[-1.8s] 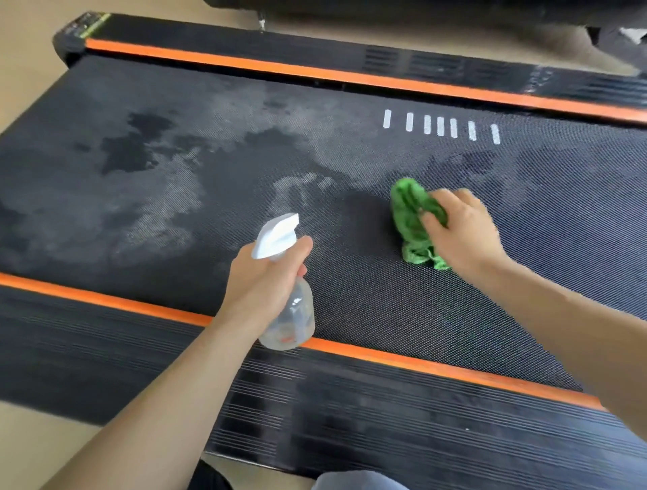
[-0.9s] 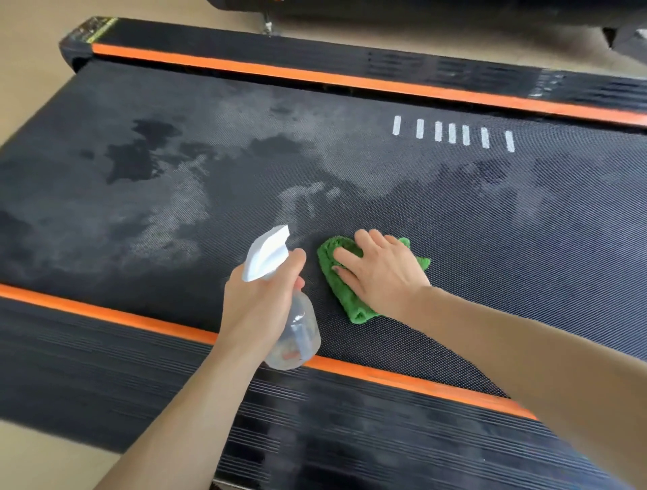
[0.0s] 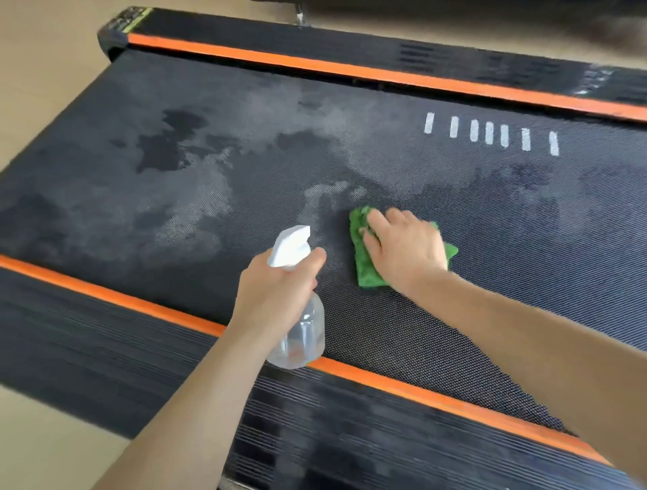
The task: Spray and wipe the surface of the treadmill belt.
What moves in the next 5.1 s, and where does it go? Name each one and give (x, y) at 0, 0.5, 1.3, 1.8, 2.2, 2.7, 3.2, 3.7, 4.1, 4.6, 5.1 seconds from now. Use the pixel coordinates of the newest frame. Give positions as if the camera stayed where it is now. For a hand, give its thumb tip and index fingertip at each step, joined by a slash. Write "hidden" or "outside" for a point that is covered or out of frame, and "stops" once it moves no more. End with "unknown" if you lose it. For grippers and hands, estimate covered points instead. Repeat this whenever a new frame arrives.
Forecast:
clear spray bottle with white trigger: (305, 311) (269, 322) (256, 328) (249, 335) (229, 313) (222, 291) (219, 277) (220, 270) (194, 270) (136, 350) (156, 349)
green cleaning cloth: (368, 250) (388, 223) (393, 302) (325, 320) (285, 211) (290, 239) (289, 289) (300, 308) (263, 250) (218, 281) (253, 309)
left hand: (317, 249)/(312, 275) (299, 257)/(295, 277) (275, 261)/(269, 288) (267, 266)/(266, 283) (251, 245)/(253, 263) (238, 227)/(244, 247) (224, 220)/(233, 237) (220, 214)/(232, 228) (200, 208)/(212, 227) (156, 273)/(166, 301) (179, 276)/(189, 296)
right hand: (365, 231)/(375, 226) (394, 204)/(402, 205) (397, 282)/(408, 282) (324, 319)/(334, 314) (282, 193)/(290, 188) (279, 217)/(289, 212) (272, 276)/(277, 266) (284, 297)/(291, 289) (255, 238)/(262, 227) (201, 264)/(210, 256) (238, 296)/(251, 292)

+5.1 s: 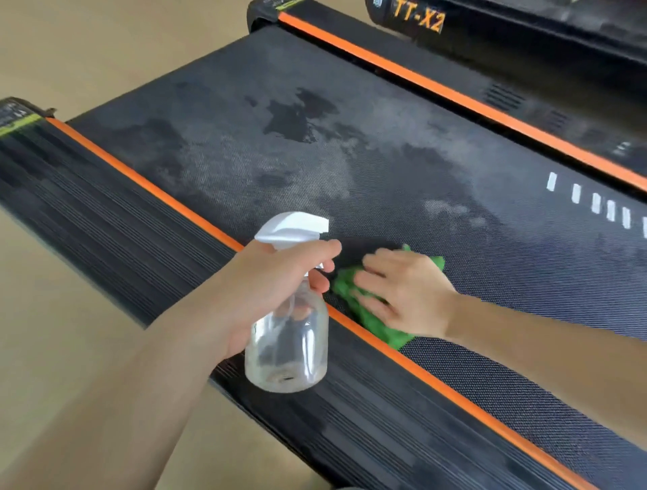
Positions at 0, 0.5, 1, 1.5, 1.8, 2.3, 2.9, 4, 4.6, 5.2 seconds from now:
clear spray bottle with white trigger: (291, 308) (288, 308) (302, 306) (344, 288) (363, 281) (355, 287) (308, 279) (275, 260) (269, 248) (244, 274)
green cleaning cloth: (364, 301) (382, 318) (380, 306) (418, 252) (416, 304) (424, 330) (378, 298) (364, 292) (370, 296) (307, 257)
left hand: (343, 241)/(336, 265) (333, 243)/(329, 268) (341, 241)/(340, 266) (401, 232)/(389, 256) (413, 229)/(403, 252) (402, 236)/(392, 257) (343, 212)/(336, 230) (304, 192)/(300, 213) (294, 183)/(282, 208) (272, 197)/(260, 220)
right hand: (354, 283)/(364, 283) (379, 317)/(391, 315) (376, 293)/(387, 293) (420, 239)/(429, 237) (410, 273)/(420, 272) (421, 319)/(431, 317) (371, 280)/(379, 276) (361, 276)/(375, 277) (368, 279)/(378, 282) (295, 238)/(301, 231)

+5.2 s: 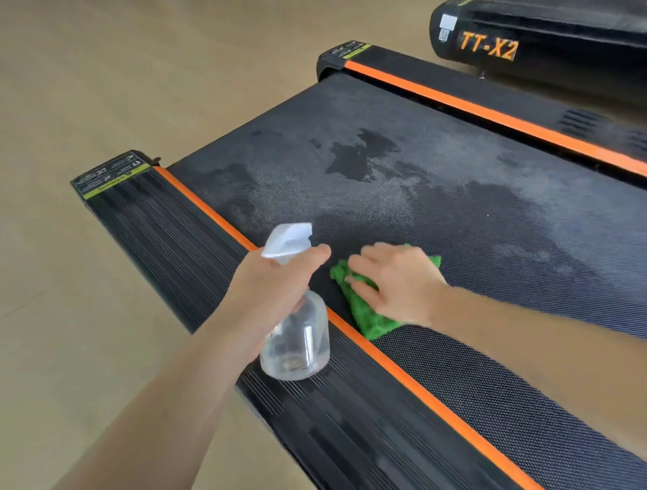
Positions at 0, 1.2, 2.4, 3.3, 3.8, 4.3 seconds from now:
clear spray bottle with white trigger: (300, 315) (297, 313) (260, 281) (315, 224) (298, 207) (286, 213)
green cleaning cloth: (362, 298) (376, 322) (351, 293) (388, 206) (372, 211) (376, 196)
left hand: (331, 243)/(318, 262) (317, 239)/(317, 261) (282, 215)/(285, 230) (346, 180)/(343, 202) (323, 161)/(329, 183) (327, 175)/(323, 196)
right hand: (351, 278)/(357, 271) (370, 306)/(384, 304) (349, 290)/(362, 294) (390, 189)/(399, 191) (369, 189)/(382, 194) (374, 178)/(384, 181)

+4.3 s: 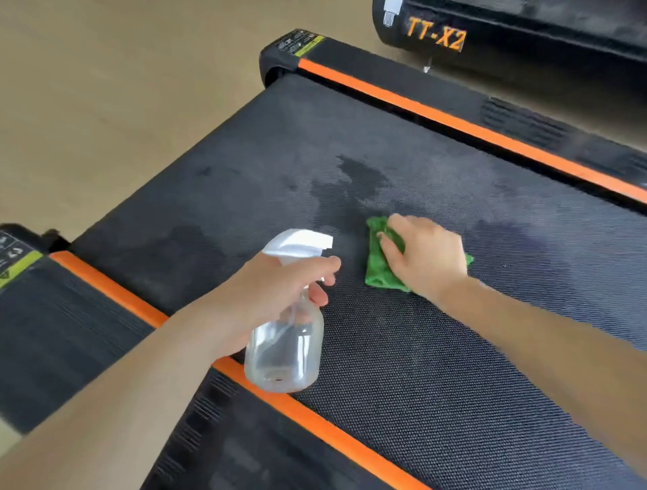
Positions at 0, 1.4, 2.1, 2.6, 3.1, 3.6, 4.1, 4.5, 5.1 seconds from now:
clear spray bottle with white trigger: (289, 321) (282, 327) (301, 338) (302, 326) (264, 320) (264, 326) (179, 368) (170, 373) (170, 361)
green cleaning cloth: (384, 255) (364, 365) (366, 368) (360, 382) (338, 372) (338, 370) (279, 273) (282, 220) (235, 258)
left hand: (339, 260)/(335, 285) (330, 265)/(323, 292) (354, 277)/(345, 300) (351, 267)/(342, 288) (303, 253)/(297, 277) (306, 261)/(293, 291) (223, 279)/(226, 300) (213, 280)/(209, 307) (206, 276)/(208, 301)
right hand: (380, 234)/(390, 234) (359, 348)/(372, 345) (361, 341)/(373, 339) (353, 368)/(365, 365) (330, 353)/(344, 350) (331, 350)/(347, 350) (282, 255)/(296, 253) (285, 197)/(294, 199) (228, 235)/(241, 233)

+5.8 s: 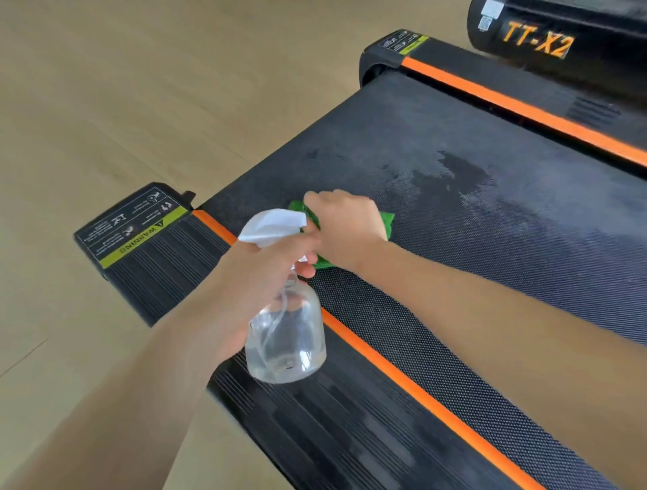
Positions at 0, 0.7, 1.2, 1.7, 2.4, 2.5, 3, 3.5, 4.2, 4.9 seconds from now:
clear spray bottle with white trigger: (286, 305) (275, 294) (316, 308) (358, 300) (319, 287) (308, 285) (271, 288) (270, 275) (290, 274) (329, 239)
green cleaning cloth: (309, 222) (373, 232) (397, 200) (452, 219) (352, 242) (339, 234) (310, 212) (327, 284) (344, 210) (373, 305)
left hand: (326, 232)/(321, 254) (300, 227)/(296, 252) (352, 235)/(347, 257) (405, 235)/(390, 256) (351, 213)/(350, 241) (337, 210)/(337, 235) (296, 216)/(297, 245) (300, 204)/(300, 230) (318, 205)/(317, 232) (364, 176)/(356, 201)
right hand: (306, 221)/(317, 217) (294, 229)/(302, 220) (408, 177)/(418, 182) (457, 199)/(471, 206) (344, 204)/(357, 207) (337, 200)/(348, 201) (308, 190)/(321, 193) (318, 260)/(331, 258) (344, 188)/(356, 191) (370, 285)/(381, 282)

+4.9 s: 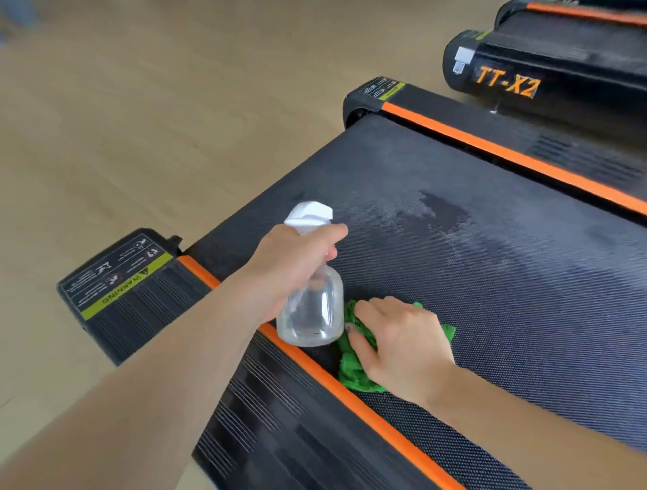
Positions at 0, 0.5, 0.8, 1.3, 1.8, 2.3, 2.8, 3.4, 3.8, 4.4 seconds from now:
clear spray bottle with white trigger: (311, 285) (276, 284) (250, 279) (229, 270) (230, 194) (205, 219) (185, 160) (172, 131) (200, 126) (220, 143)
green cleaning cloth: (358, 349) (329, 263) (319, 227) (299, 205) (281, 294) (288, 221) (233, 257) (218, 243) (225, 205) (274, 219)
left hand: (343, 223)/(336, 247) (305, 219)/(299, 239) (266, 213)/(265, 231) (245, 207)/(244, 224) (244, 144)/(248, 155) (222, 178)/(223, 192) (235, 130)/(228, 154) (223, 103)/(221, 140) (241, 106)/(237, 142) (266, 141)/(253, 154)
right hand: (354, 328)/(365, 324) (329, 240)/(341, 241) (325, 211)/(336, 214) (306, 186)/(316, 188) (285, 257)/(287, 261) (295, 202)/(304, 209) (244, 241)/(250, 243) (233, 220)/(236, 221) (229, 204)/(238, 199) (233, 202)/(240, 192)

